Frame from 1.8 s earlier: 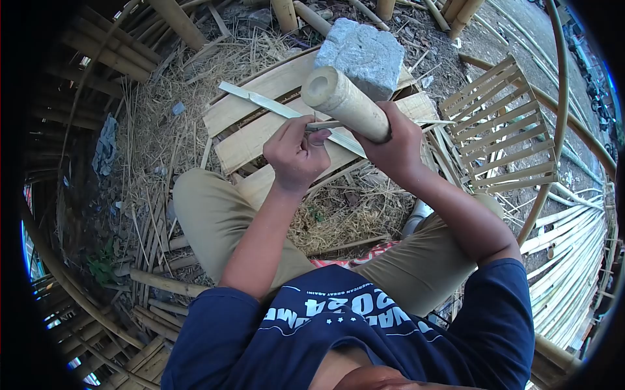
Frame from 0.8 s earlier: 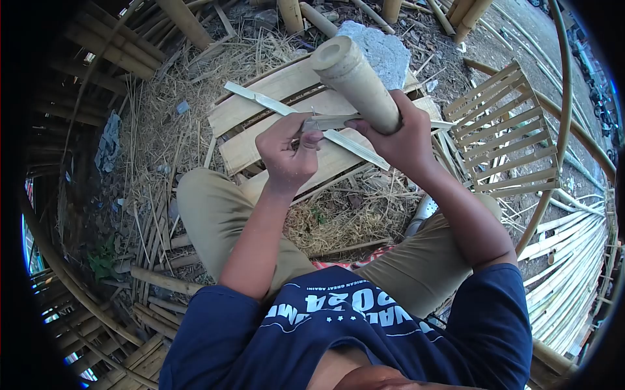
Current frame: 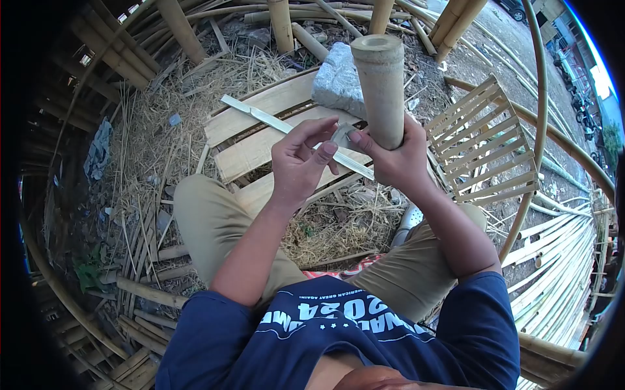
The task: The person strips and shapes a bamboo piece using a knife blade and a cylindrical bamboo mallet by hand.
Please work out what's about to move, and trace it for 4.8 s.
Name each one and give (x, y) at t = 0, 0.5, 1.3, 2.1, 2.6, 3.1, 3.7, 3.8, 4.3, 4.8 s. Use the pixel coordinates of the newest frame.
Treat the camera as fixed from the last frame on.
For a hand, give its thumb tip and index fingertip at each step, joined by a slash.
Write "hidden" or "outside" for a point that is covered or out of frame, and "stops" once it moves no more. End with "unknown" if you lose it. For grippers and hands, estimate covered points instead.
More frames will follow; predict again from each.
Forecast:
cylindrical bamboo mallet: (383, 102) (375, 118) (341, 176) (367, 188) (367, 183) (381, 184) (362, 198) (402, 187) (369, 201) (431, 189)
flat bamboo strip with nail: (348, 138) (345, 138) (311, 183) (308, 183) (337, 195) (307, 184) (327, 191) stops
left hand: (336, 143)/(333, 117) (347, 150)/(344, 137) (286, 128)/(308, 141) (297, 139)/(312, 150) (322, 155)/(331, 154) (299, 157)/(314, 177) (322, 165)/(332, 190) (318, 162)/(329, 189) (325, 169)/(331, 197) (319, 166)/(330, 193)
right hand: (348, 138)/(365, 118) (346, 145)/(359, 128) (332, 190)/(350, 181) (336, 195)/(353, 187) (337, 196)/(355, 183) (373, 187)/(371, 184) (367, 192)/(361, 203) (395, 176)/(384, 190) (375, 201)/(369, 207) (430, 182)/(413, 191)

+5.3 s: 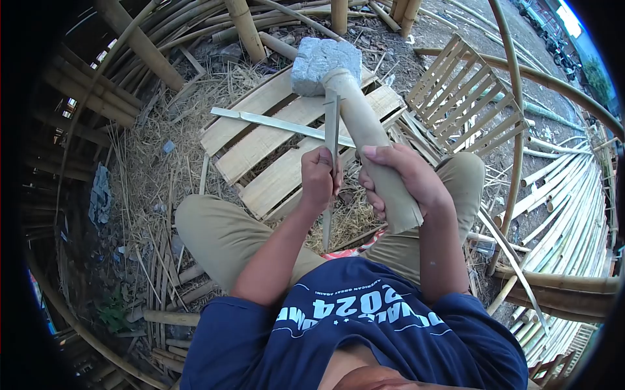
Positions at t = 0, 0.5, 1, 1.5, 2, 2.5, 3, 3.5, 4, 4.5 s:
cylindrical bamboo mallet: (373, 146) (395, 135) (385, 152) (367, 172) (415, 148) (401, 146) (389, 159) (393, 159) (409, 149) (389, 126)
flat bamboo strip with nail: (331, 164) (324, 162) (323, 154) (321, 158) (320, 162) (324, 166) (323, 164) (320, 160) (327, 163) (358, 177)
left hand: (325, 142)/(336, 168) (316, 139)/(330, 168) (316, 140)/(327, 163) (314, 143)/(328, 164) (310, 140)/(328, 167) (315, 144)/(330, 170) (313, 144)/(330, 169) (310, 143)/(325, 166) (320, 147)/(333, 170) (341, 157)/(343, 142)
right hand: (366, 149)/(366, 161) (387, 137)/(383, 151) (391, 147)/(376, 159) (370, 172)/(362, 184) (413, 146)/(400, 157) (399, 140)/(387, 156) (386, 154)/(372, 171) (394, 146)/(378, 164) (398, 146)/(392, 154) (353, 158)/(366, 135)

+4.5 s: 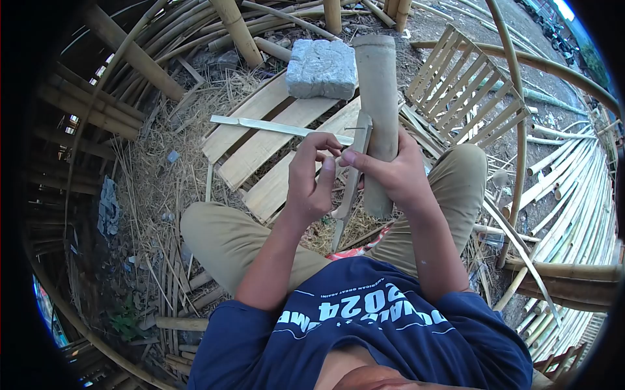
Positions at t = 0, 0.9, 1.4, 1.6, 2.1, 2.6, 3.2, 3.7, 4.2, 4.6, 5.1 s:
cylindrical bamboo mallet: (380, 122) (325, 149) (336, 145) (344, 144) (386, 124) (376, 130) (348, 133) stops
flat bamboo strip with nail: (352, 175) (322, 197) (326, 188) (330, 186) (344, 192) (343, 199) (333, 183) (335, 177) stops
left hand: (333, 157)/(335, 142) (311, 188)/(310, 196) (308, 163)/(308, 174) (315, 158)/(320, 160) (329, 170)/(333, 154) (334, 172)/(341, 156) (326, 160)/(325, 149) (333, 157)/(325, 149) (333, 154)/(327, 151) stops
right hand: (344, 157)/(359, 133) (321, 213)/(314, 167) (308, 194)/(326, 157) (311, 189)/(333, 155) (344, 166)/(358, 143) (343, 172)/(357, 146) (327, 149)/(339, 139) (328, 151)/(339, 138) (327, 144)/(340, 137) stops

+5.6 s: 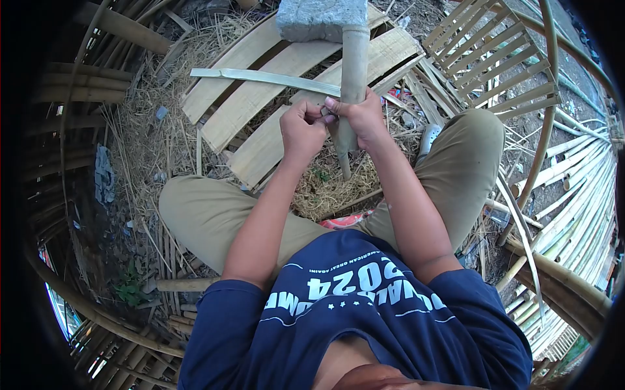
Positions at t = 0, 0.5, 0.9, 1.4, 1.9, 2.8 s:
cylindrical bamboo mallet: (353, 88) (351, 90) (354, 93) (355, 95) (354, 98) (346, 117)
left hand: (327, 117)/(321, 116) (315, 111)/(317, 102) (313, 114)/(327, 105) (333, 124)/(322, 121) (329, 119)/(318, 126) (317, 131)/(319, 126)
right hand: (325, 98)/(340, 91) (326, 101)/(336, 97) (330, 104)/(339, 99) (332, 104)/(339, 100) (328, 109)/(339, 105) (318, 147)/(333, 119)

